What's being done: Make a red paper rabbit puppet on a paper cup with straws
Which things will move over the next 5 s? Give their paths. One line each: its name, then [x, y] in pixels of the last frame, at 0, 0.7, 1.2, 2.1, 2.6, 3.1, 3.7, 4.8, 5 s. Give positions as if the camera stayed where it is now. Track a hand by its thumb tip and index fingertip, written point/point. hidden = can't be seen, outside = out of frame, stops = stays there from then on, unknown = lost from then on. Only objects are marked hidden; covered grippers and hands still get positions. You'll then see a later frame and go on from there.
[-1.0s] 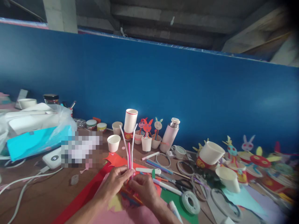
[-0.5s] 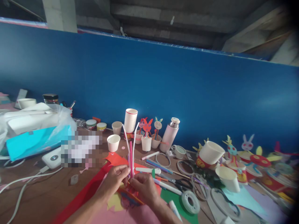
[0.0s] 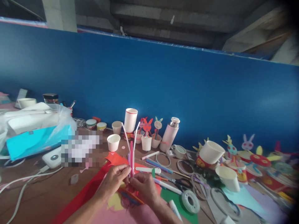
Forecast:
bundle of pink and white straws: [131, 155] [131, 155] [129, 155] [126, 157] [126, 158] [127, 158] [125, 156] [122, 154] [121, 153]
left hand: [131, 167]/[130, 179] [130, 166]/[128, 180] [132, 168]/[130, 178] [129, 164]/[127, 174] [129, 165]/[129, 175] [130, 166]/[129, 178] [129, 165]/[126, 176] [127, 163]/[126, 171] [127, 164]/[126, 173]
right hand: [131, 179]/[129, 187] [130, 179]/[128, 188] [129, 182]/[129, 191] [134, 174]/[129, 189] [129, 187]/[133, 195] [128, 187]/[131, 196] [131, 188]/[131, 190] [130, 176]/[127, 180] [131, 176]/[127, 183]

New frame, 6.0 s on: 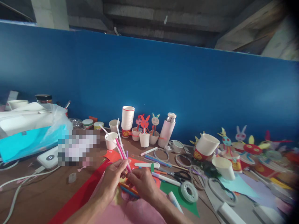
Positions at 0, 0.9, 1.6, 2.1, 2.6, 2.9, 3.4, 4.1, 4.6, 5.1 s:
bundle of pink and white straws: [121, 150] [129, 139] [129, 139] [128, 139] [128, 140] [128, 140] [127, 142] [133, 187] [143, 194] [147, 202]
left hand: [128, 160]/[125, 172] [138, 148]/[139, 149] [139, 149]/[140, 149] [139, 149]/[140, 149] [138, 149]/[140, 150] [138, 149]/[140, 149] [140, 150]/[142, 153] [151, 163]/[149, 170] [144, 156]/[147, 159] [159, 183]/[159, 203]
right hand: [128, 174]/[126, 185] [140, 158]/[136, 161] [141, 157]/[139, 163] [141, 157]/[138, 161] [142, 156]/[139, 162] [142, 156]/[139, 159] [145, 154]/[142, 158] [160, 173]/[156, 177] [167, 175]/[164, 179] [162, 188]/[158, 190]

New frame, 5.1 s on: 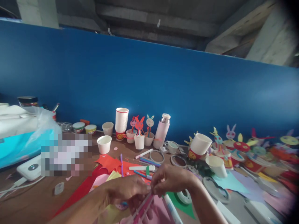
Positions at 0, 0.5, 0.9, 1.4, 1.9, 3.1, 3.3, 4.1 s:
bundle of pink and white straws: [142, 210] [139, 207] [136, 199] [134, 187] [136, 188] [135, 187] [135, 187] [124, 178]
left hand: [153, 188]/[154, 209] [153, 198]/[150, 209] [149, 178]/[149, 186] [143, 164]/[144, 170] [142, 165]/[144, 171] [143, 165]/[144, 168] [142, 165]/[144, 169] [134, 153]/[134, 155]
right hand: [157, 192]/[153, 195] [152, 190]/[149, 194] [150, 166]/[145, 171] [141, 160]/[141, 169] [140, 160]/[139, 165] [145, 155]/[137, 155] [145, 155]/[137, 156] [163, 147]/[159, 147]

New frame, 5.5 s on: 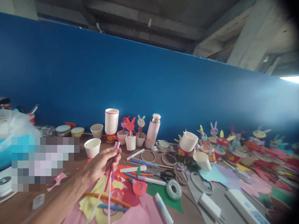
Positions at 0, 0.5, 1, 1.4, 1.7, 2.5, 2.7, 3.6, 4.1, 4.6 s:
bundle of pink and white straws: [109, 177] [109, 179] [106, 177] [101, 173] [100, 175] [96, 176] [98, 177] [102, 176] stops
roll of clear tape: [174, 189] [174, 189] [174, 189] [174, 189] [174, 189] [169, 188] [153, 169] [124, 158] [123, 155] [124, 154]
left hand: [120, 151]/[120, 152] [120, 151]/[121, 153] [119, 149]/[119, 151] [115, 147]/[116, 150] [118, 149]/[118, 153] [117, 148]/[116, 154] [119, 150]/[119, 156] [125, 151]/[124, 160] [126, 152]/[127, 159] [125, 153]/[127, 158]

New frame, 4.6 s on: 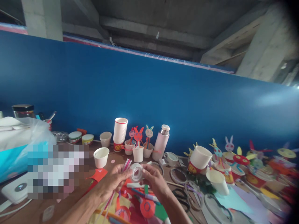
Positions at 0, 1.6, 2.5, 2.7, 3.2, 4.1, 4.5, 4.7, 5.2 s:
left hand: [135, 168]/[136, 172] [134, 167]/[126, 176] [130, 162]/[125, 172] [131, 163]/[124, 173] [131, 162]/[125, 172] [130, 161]/[122, 171] [130, 163]/[125, 173] [130, 163]/[125, 173] [130, 164]/[127, 171]
right hand: [143, 169]/[138, 169] [145, 165]/[143, 167] [139, 172]/[140, 162] [143, 168]/[140, 162] [143, 167]/[139, 161] [137, 177]/[140, 160] [143, 168]/[140, 162] stops

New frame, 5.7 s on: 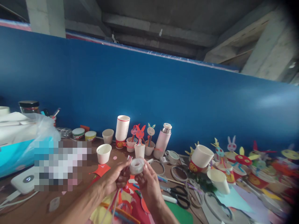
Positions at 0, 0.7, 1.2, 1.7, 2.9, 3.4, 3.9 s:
right hand: [143, 166]/[141, 159] [139, 170]/[140, 160] [143, 165]/[136, 164] [135, 172]/[137, 160] [137, 173]/[138, 159] [136, 180]/[136, 162] [136, 177]/[136, 163]

